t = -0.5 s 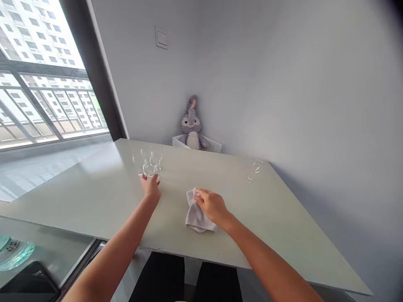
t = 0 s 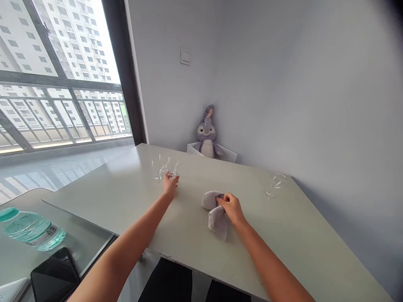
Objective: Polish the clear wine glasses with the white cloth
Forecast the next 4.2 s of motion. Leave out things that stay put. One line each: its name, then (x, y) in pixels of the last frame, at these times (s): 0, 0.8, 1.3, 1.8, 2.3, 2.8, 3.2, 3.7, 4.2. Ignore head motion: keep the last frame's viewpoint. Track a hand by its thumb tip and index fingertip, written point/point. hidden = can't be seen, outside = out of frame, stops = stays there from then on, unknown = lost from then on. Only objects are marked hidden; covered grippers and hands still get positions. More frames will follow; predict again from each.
white cloth: (215, 212) (215, 205) (224, 205) (227, 207) (227, 208) (226, 209) (223, 212) (241, 189) (228, 200)
small clear wine glass: (171, 171) (213, 187) (224, 193) (225, 195) (223, 197) (222, 198) (221, 199) (219, 185) (223, 202)
left hand: (179, 176)/(171, 172) (213, 192)/(213, 181) (220, 196)/(225, 188) (222, 203)/(221, 197) (221, 201)/(219, 201) (220, 201)/(220, 197) (219, 202)/(215, 202) (212, 189)/(209, 197) (224, 208)/(223, 207)
right hand: (218, 197)/(223, 203) (228, 195)/(221, 189) (230, 195)/(226, 198) (232, 198)/(228, 203) (232, 199)/(228, 203) (229, 197)/(225, 203) (223, 210)/(223, 210) (242, 198)/(235, 188) (230, 196)/(227, 200)

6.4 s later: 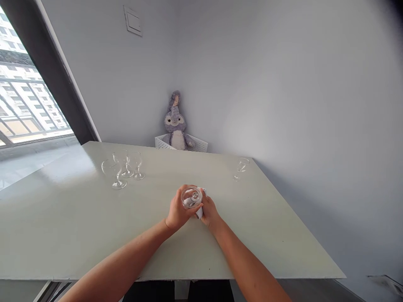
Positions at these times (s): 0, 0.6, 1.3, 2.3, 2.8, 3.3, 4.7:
white cloth: (197, 205) (183, 205) (197, 212) (192, 210) (193, 208) (209, 189) (196, 199)
small clear wine glass: (191, 197) (178, 185) (229, 169) stops
small clear wine glass: (137, 166) (137, 166) (137, 166) (137, 166) (142, 169) (172, 174) (193, 188)
left hand: (201, 205)/(191, 189) (188, 188)/(179, 179) (195, 201)/(194, 190) (155, 173)/(143, 170) (148, 169)/(142, 166) (172, 179)/(166, 171) (190, 195)/(191, 184)
right hand: (202, 188)/(192, 196) (189, 196)/(187, 187) (224, 174)/(224, 174) (209, 185)/(208, 185) (191, 195)/(195, 200) (219, 178)/(211, 178) (199, 190)/(195, 191)

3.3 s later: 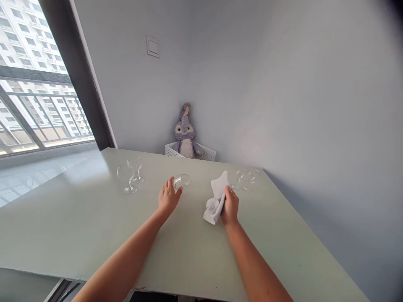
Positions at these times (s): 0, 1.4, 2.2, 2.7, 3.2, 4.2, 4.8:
white cloth: (217, 199) (203, 209) (202, 209) (214, 185) (209, 201) (197, 213) (191, 203)
small clear wine glass: (181, 181) (201, 197) (203, 199) (194, 185) (205, 204) (191, 195) hidden
left hand: (180, 187)/(175, 178) (198, 204)/(199, 192) (198, 204)/(197, 196) (189, 194)/(188, 193) (201, 210)/(201, 196) (195, 193)/(191, 187) unknown
right hand: (227, 188)/(220, 188) (207, 199)/(203, 200) (205, 204)/(202, 206) (214, 193)/(211, 190) (211, 191)/(208, 198) (192, 207)/(191, 208) (190, 217)/(189, 208)

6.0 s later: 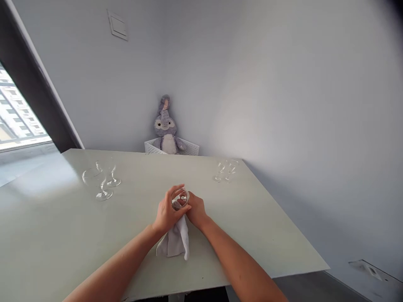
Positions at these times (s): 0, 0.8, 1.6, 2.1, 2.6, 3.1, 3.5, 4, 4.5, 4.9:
white cloth: (176, 236) (179, 231) (179, 231) (179, 228) (198, 193) (175, 205) (179, 209) (179, 218) (173, 223) (178, 223)
small clear wine glass: (181, 199) (211, 171) stops
large clear wine glass: (96, 182) (96, 182) (96, 182) (101, 182) (174, 187) (173, 189) (182, 193) (180, 197) (176, 200) (177, 202)
left hand: (187, 204)/(177, 185) (176, 196)/(173, 184) (106, 179)/(80, 186) (113, 179)/(96, 179) (172, 192)/(167, 179) (169, 194)/(169, 180) (177, 196)/(180, 184) (175, 200)/(176, 194) (168, 203)/(162, 207) (169, 201)/(168, 204)
right hand: (181, 200)/(180, 197) (208, 176)/(207, 175) (183, 196)/(188, 205) (183, 206)/(188, 207) (203, 186)/(205, 187) (174, 208)/(173, 189) (182, 195)/(179, 192) (181, 204)/(179, 202) (177, 211)/(175, 208) (179, 212)/(176, 206)

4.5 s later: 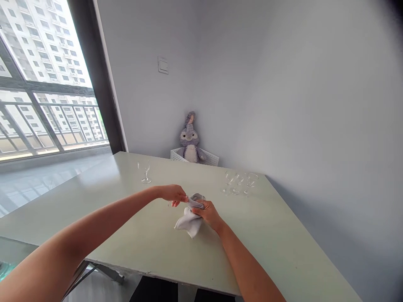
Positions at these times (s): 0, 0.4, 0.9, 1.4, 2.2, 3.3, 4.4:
white cloth: (191, 217) (195, 218) (200, 214) (201, 214) (208, 199) (202, 199) (201, 206)
large clear wine glass: (195, 200) (195, 202) (199, 199) (200, 198) (200, 196) (201, 191) (194, 198)
left hand: (188, 201)/(183, 204) (189, 200)/(188, 203) (193, 201)/(191, 201) (195, 199)/(192, 200) (196, 195)/(193, 200) (194, 198)/(198, 185) (197, 193)/(193, 191)
right hand: (195, 209)/(194, 207) (197, 210)/(195, 205) (200, 206)/(198, 201) (201, 203)/(199, 200) (210, 198)/(205, 190) (215, 190)/(204, 189) (197, 203)/(198, 198)

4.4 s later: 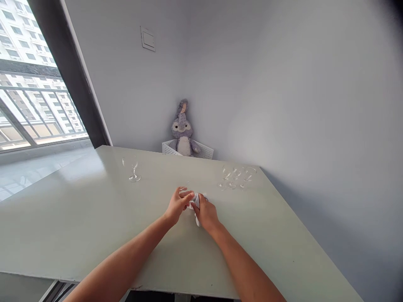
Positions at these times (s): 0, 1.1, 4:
white cloth: (196, 206) (192, 214) hidden
left hand: (192, 193)/(188, 189) (198, 203)/(190, 185) unknown

